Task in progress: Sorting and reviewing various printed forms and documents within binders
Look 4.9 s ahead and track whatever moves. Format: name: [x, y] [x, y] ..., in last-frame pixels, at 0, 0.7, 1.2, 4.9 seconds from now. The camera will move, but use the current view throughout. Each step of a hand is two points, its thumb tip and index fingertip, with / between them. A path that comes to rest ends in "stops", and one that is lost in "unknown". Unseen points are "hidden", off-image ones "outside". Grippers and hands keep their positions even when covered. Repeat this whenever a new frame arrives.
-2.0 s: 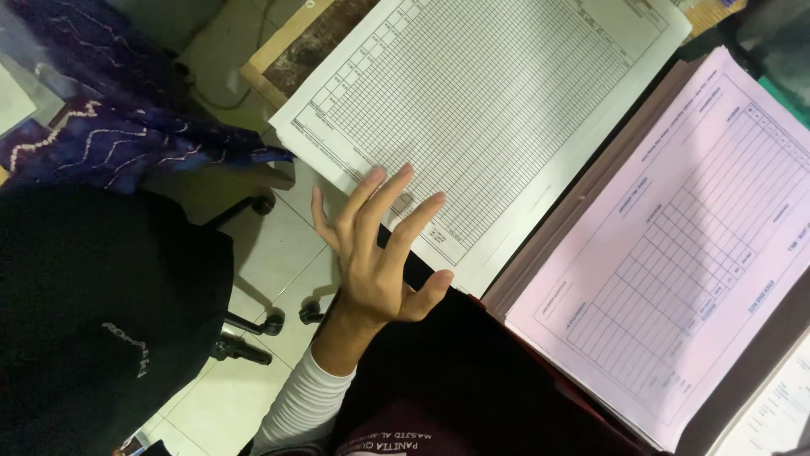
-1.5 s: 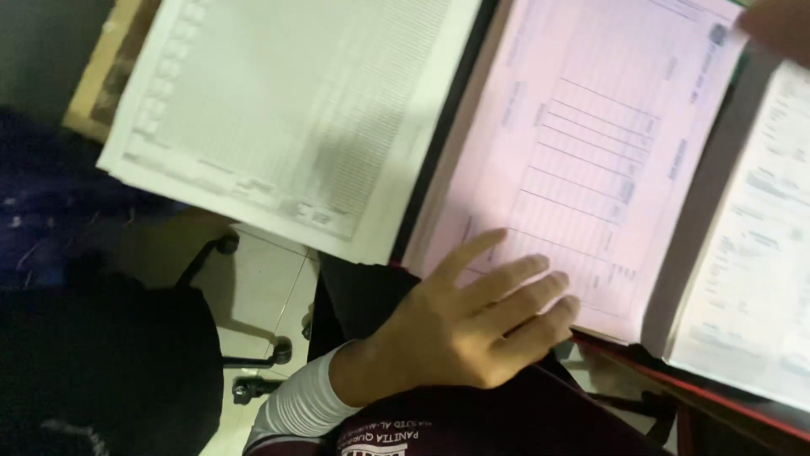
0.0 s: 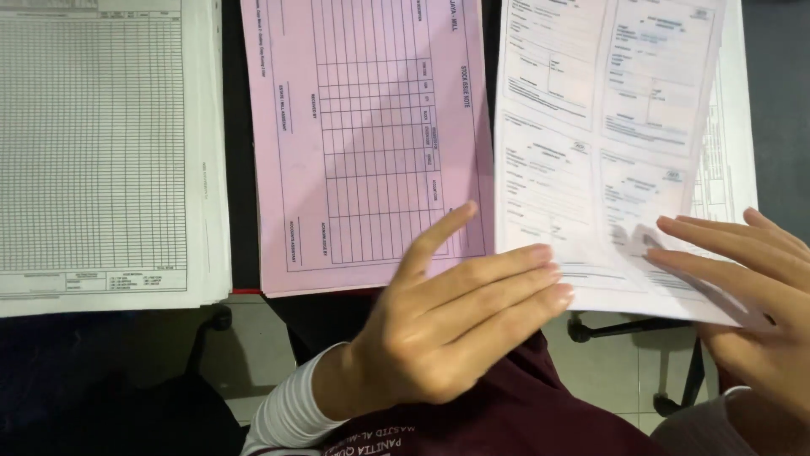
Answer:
pink four-panel form sheet: [605, 149] [374, 127] [370, 128] hidden
left hand: [556, 301]/[558, 300] [359, 304]/[290, 206] [334, 295]/[295, 222] unknown
right hand: [687, 301]/[653, 249] [443, 254]/[416, 227] [425, 299]/[421, 208] [424, 305]/[422, 249]

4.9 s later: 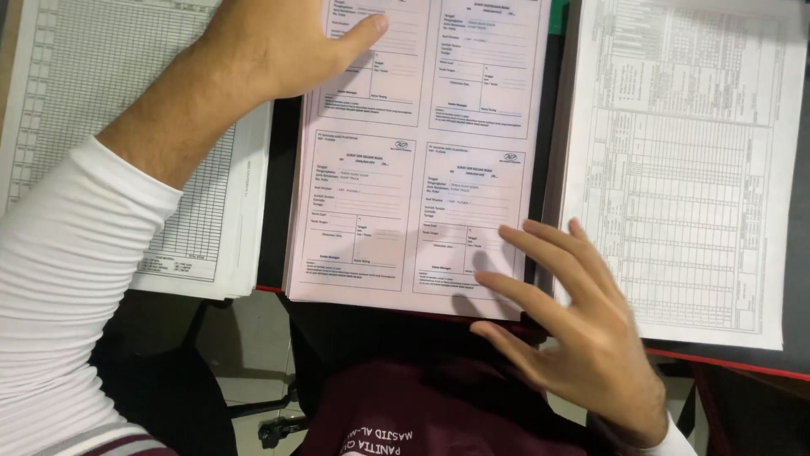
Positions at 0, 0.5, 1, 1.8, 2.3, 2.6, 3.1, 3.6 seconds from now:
white table form sheet: [681, 165] [681, 165] [681, 165] [655, 178] [630, 174] [509, 183] [47, 178] [13, 177]
right hand: [473, 327]/[484, 271] [582, 353]/[585, 282] [596, 339]/[587, 288] [630, 331]/[600, 287] [664, 298]/[629, 286] [623, 303]/[622, 284] [410, 266]/[382, 234] [265, 191]/[226, 161]

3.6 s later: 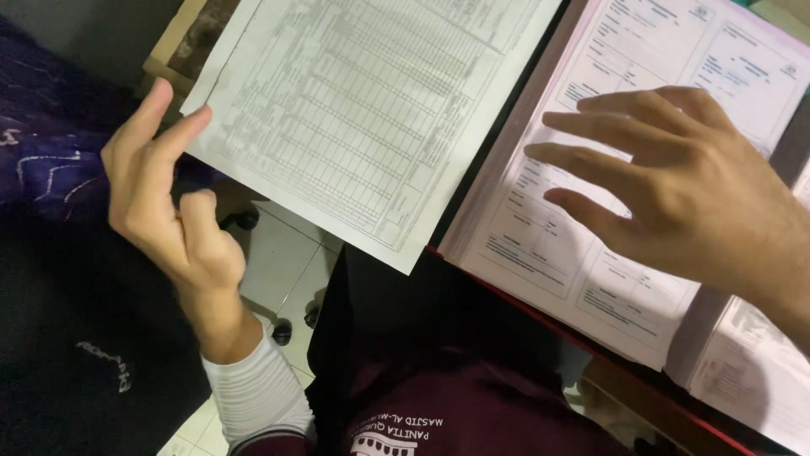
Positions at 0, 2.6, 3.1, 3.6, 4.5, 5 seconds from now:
white table form sheet: [373, 101] [335, 103] [342, 95] [375, 105] stops
left hand: [205, 195]/[211, 119] [159, 197]/[121, 134] [167, 200]/[117, 130] [280, 229]/[288, 162] outside/[578, 385] outside

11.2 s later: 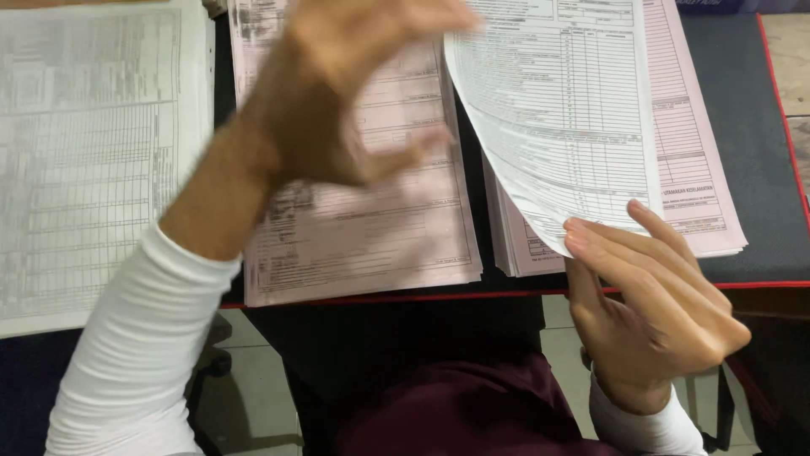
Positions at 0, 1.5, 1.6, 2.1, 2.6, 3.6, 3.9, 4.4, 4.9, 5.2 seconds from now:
white checklist form sheet: [563, 114] [65, 212] [43, 192] [9, 209] [43, 183] [39, 190] [40, 193] [50, 183] [59, 177] [28, 181]
left hand: [486, 181]/[520, 98] outside outside outside outside outside outside outside unknown
right hand: [579, 214]/[571, 239] [89, 183]/[33, 164] [83, 176]/[26, 153] [80, 239]/outside [120, 273]/outside [71, 132]/outside [55, 154]/outside outside [5, 141]/outside outside

